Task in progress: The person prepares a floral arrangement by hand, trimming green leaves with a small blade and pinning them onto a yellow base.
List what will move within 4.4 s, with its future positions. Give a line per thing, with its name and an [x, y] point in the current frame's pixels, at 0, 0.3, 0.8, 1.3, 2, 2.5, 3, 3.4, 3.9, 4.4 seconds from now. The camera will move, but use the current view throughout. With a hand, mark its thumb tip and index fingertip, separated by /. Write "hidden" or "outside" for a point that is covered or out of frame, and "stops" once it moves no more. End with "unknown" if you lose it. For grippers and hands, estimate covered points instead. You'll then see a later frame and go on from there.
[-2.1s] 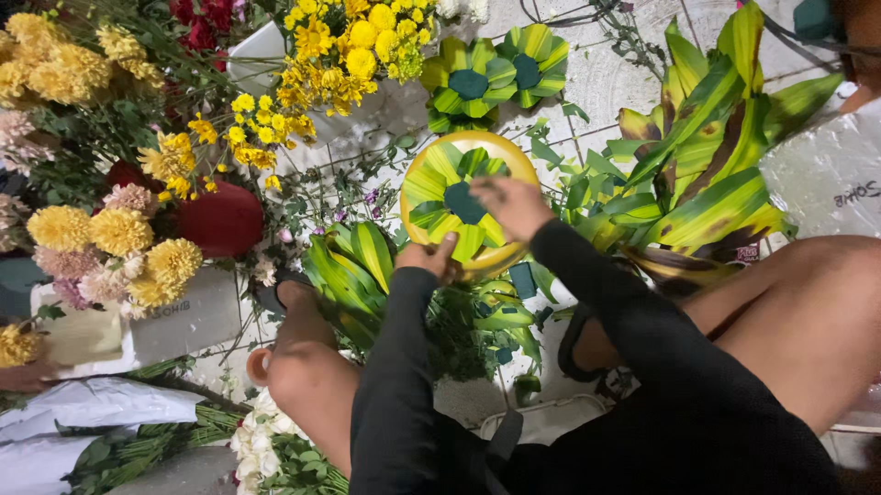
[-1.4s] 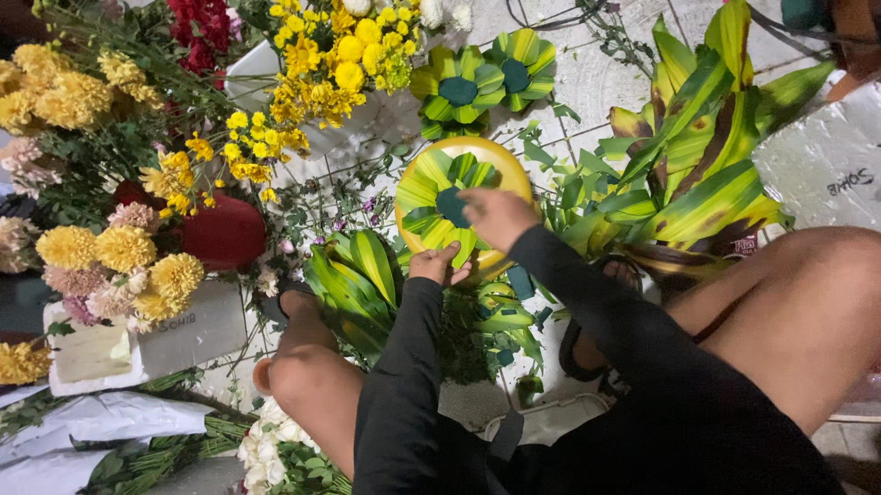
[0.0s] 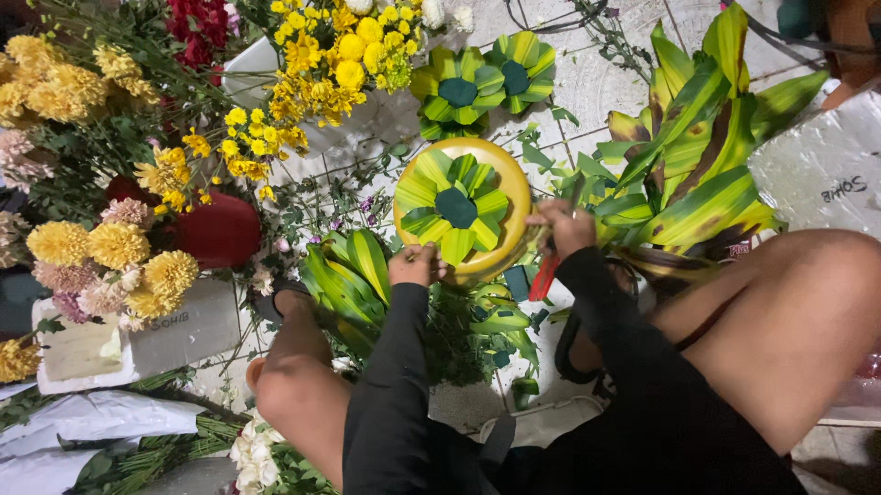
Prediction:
red utility knife: [548, 267] [532, 272] [525, 281] [528, 276] [528, 276] [527, 275] [527, 273] [528, 272] [533, 263] [540, 270]
left hand: [434, 246]/[431, 252] [414, 257]/[418, 258] [476, 248]/[450, 235] [457, 230]/[431, 218] [466, 240]/[440, 226] [463, 229]/[446, 222] [460, 238]/[450, 229] [460, 252]/[442, 238] [446, 260]/[438, 248] [441, 248]/[433, 235]
right hand: [542, 205]/[550, 210] [521, 229]/[513, 228] [502, 242]/[502, 237] [502, 244]/[495, 241] [504, 243]/[496, 238] [503, 243]/[495, 240] [502, 241]/[500, 238] [501, 241]/[499, 238] [513, 238]/[512, 246] [513, 275]/[516, 287]

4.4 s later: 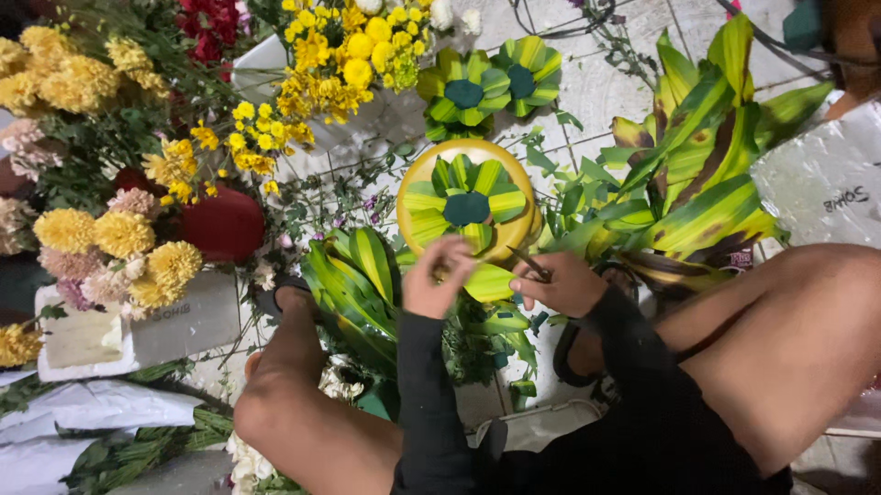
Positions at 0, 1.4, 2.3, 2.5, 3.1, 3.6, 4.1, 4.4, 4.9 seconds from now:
red utility knife: [540, 272] hidden hidden hidden [545, 281] [540, 271] [529, 252] [533, 256] [525, 255]
small cut leaf piece: [489, 282] [472, 259] [495, 256] [505, 253] [514, 241] [501, 235] [494, 230] stops
left hand: [441, 248]/[434, 235] [454, 251]/[450, 244] [495, 257]/[497, 252] [479, 255]/[482, 249] [471, 253]/[467, 230] [480, 244]/[471, 215] [481, 242]/[473, 217] [480, 242]/[472, 216] [481, 251]/[473, 217]
right hand: [512, 277]/[515, 288] [501, 265]/[497, 258] [504, 268]/[503, 268] [503, 282]/[500, 291] [518, 240]/[532, 258] [502, 233]/[516, 240] [496, 223]/[503, 232] [501, 230]/[509, 247] [497, 228]/[501, 241]

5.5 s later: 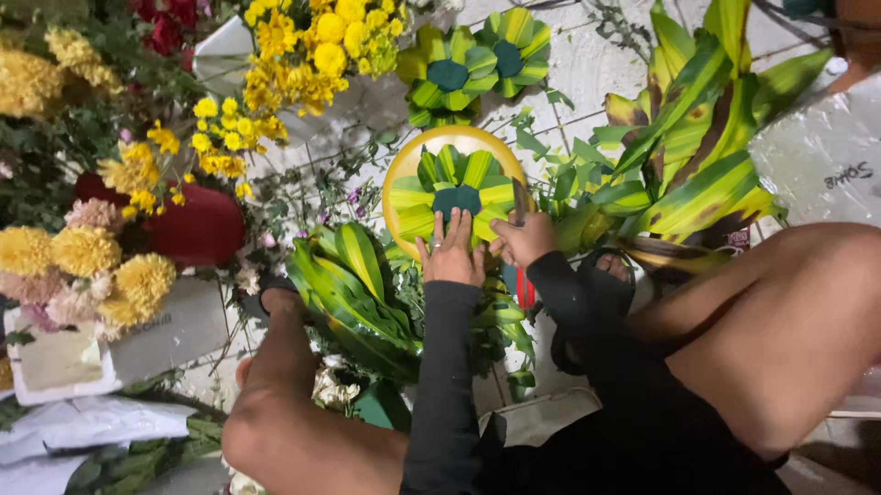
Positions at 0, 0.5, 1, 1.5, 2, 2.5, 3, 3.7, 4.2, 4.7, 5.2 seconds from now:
green leaf rosette with foam center: [456, 201] [455, 204] [458, 202] [452, 194] [453, 196] [447, 193] [449, 194] [457, 189] [464, 187] [467, 188] [471, 191]
red utility knife: [523, 258] [544, 268] [536, 251] [531, 247] [520, 245] [555, 259] [556, 258] [556, 252] [535, 197] [540, 210] [541, 219]
left hand: [475, 249]/[467, 211] [407, 247]/[402, 234] [460, 252]/[450, 254] [469, 213]/[449, 206] [477, 227]/[451, 221] [471, 222]/[429, 216] [468, 216]/[419, 198] [473, 234]/[439, 208] [479, 232]/[455, 202] [487, 216]/[455, 180] [482, 232]/[449, 186]
right hand: [493, 221]/[502, 237] [530, 209]/[525, 225] [510, 207]/[508, 218] [497, 204]/[500, 209] [495, 212]/[495, 224] [536, 209]/[531, 220] [538, 215]/[535, 222] [536, 207]/[533, 214] [501, 168]/[511, 169] [502, 172]/[528, 184] [507, 181]/[520, 195]

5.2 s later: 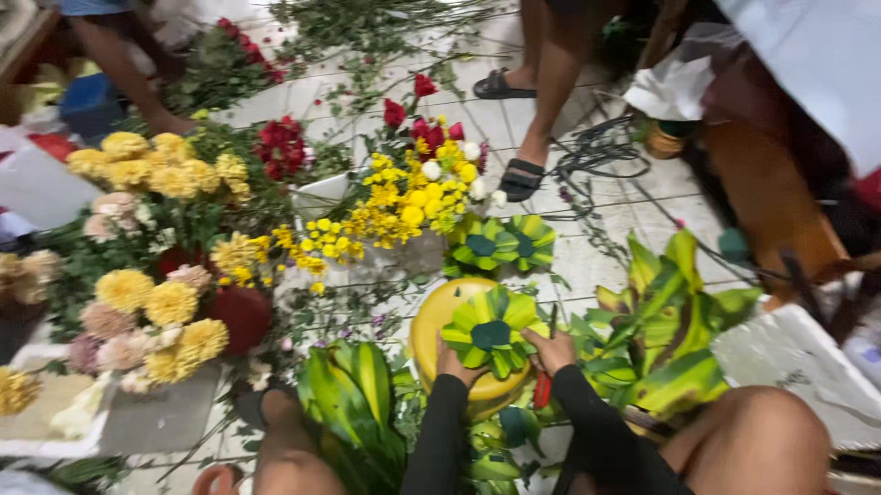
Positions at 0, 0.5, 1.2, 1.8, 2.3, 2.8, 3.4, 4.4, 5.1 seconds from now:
red utility knife: [546, 368] [540, 371] [541, 370] [545, 376] [559, 344] [542, 335] [539, 341] hidden hidden
right hand: [521, 331]/[530, 345] [518, 337]/[529, 356] [516, 338]/[522, 352] [522, 343]/[528, 352] [537, 309]/[537, 320] [517, 312]/[532, 326] [509, 315]/[523, 316] [508, 376]/[511, 368] [512, 364]/[517, 353]

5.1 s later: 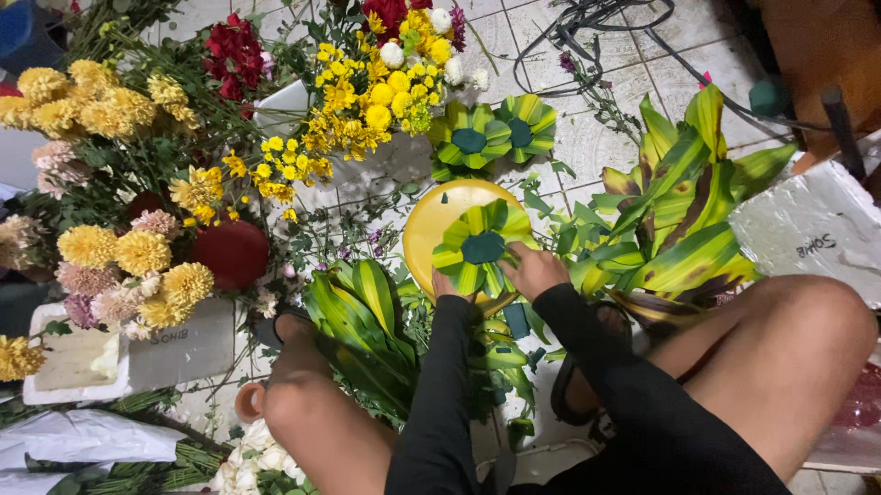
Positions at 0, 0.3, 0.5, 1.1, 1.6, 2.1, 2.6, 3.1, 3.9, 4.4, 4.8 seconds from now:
green leaf rosette with foam center: [482, 247] [484, 246] [486, 247] [485, 247] [485, 246] [483, 241] [482, 237] [478, 239] [462, 240] [420, 221] [362, 238]
red utility knife: hidden hidden hidden [528, 193] [521, 194] [545, 195] [543, 209] [557, 250] [539, 238] [533, 249] [491, 249]
left hand: [483, 278]/[453, 245] [480, 274]/[453, 246] [482, 272]/[456, 242] [479, 265]/[462, 239] [478, 272]/[460, 245] [483, 264]/[462, 233] [448, 293]/[428, 261] [434, 309]/[413, 276] [445, 316]/[422, 284] [421, 283]/[394, 247] [363, 298]/[336, 260]
right hand: [502, 264]/[508, 251] [507, 270]/[512, 267] [525, 254]/[529, 255] [507, 211]/[509, 202] [505, 215]/[508, 204] [522, 212]/[524, 200] [526, 216]/[529, 212] [532, 213]/[535, 217] [502, 222]/[515, 216] [521, 199]/[514, 211] [474, 228]/[485, 220]

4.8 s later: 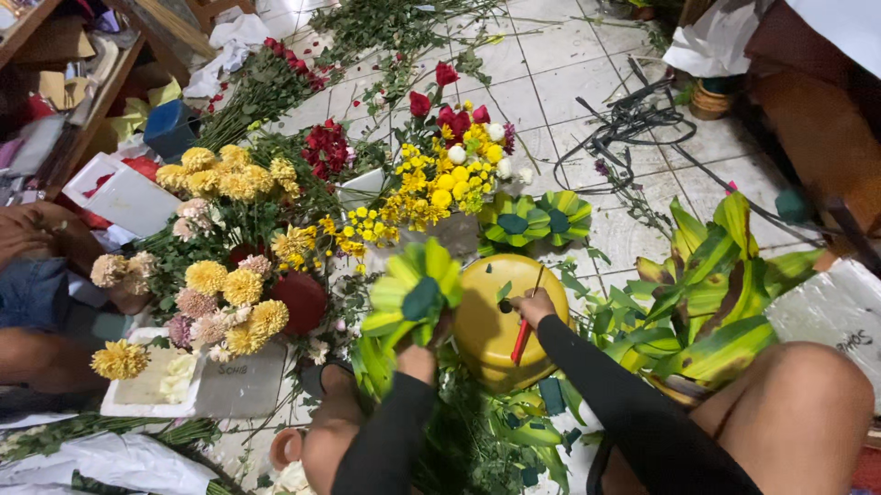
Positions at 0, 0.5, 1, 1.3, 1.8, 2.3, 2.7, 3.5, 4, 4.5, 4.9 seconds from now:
green leaf rosette with foam center: [417, 296] [461, 295] [499, 280] [522, 290] [637, 263] [603, 279] [587, 225] [565, 215] [568, 224] stops
red utility knife: [526, 323] [515, 339] [515, 339] [515, 339] [515, 339] [515, 339] [515, 339] [515, 339] [515, 339] [520, 317] [518, 327]
left hand: [412, 348]/[393, 313] [426, 356]/[406, 322] [514, 305]/[491, 273] [530, 319]/[506, 285] [524, 330]/[490, 303] [519, 319]/[495, 302] [517, 320]/[496, 301] [515, 321]/[495, 302] [504, 328]/[489, 308] [448, 383]/[443, 369] [427, 449]/[412, 463]
right hand: [511, 301]/[522, 295] [512, 313]/[519, 309] [538, 301]/[544, 289] [558, 301]/[568, 286] [618, 346]/[637, 327] [618, 329]/[647, 312] [596, 303]/[629, 285] [558, 246]/[595, 229] [552, 320]/[555, 318] [507, 335]/[524, 327] [509, 347]/[524, 335]

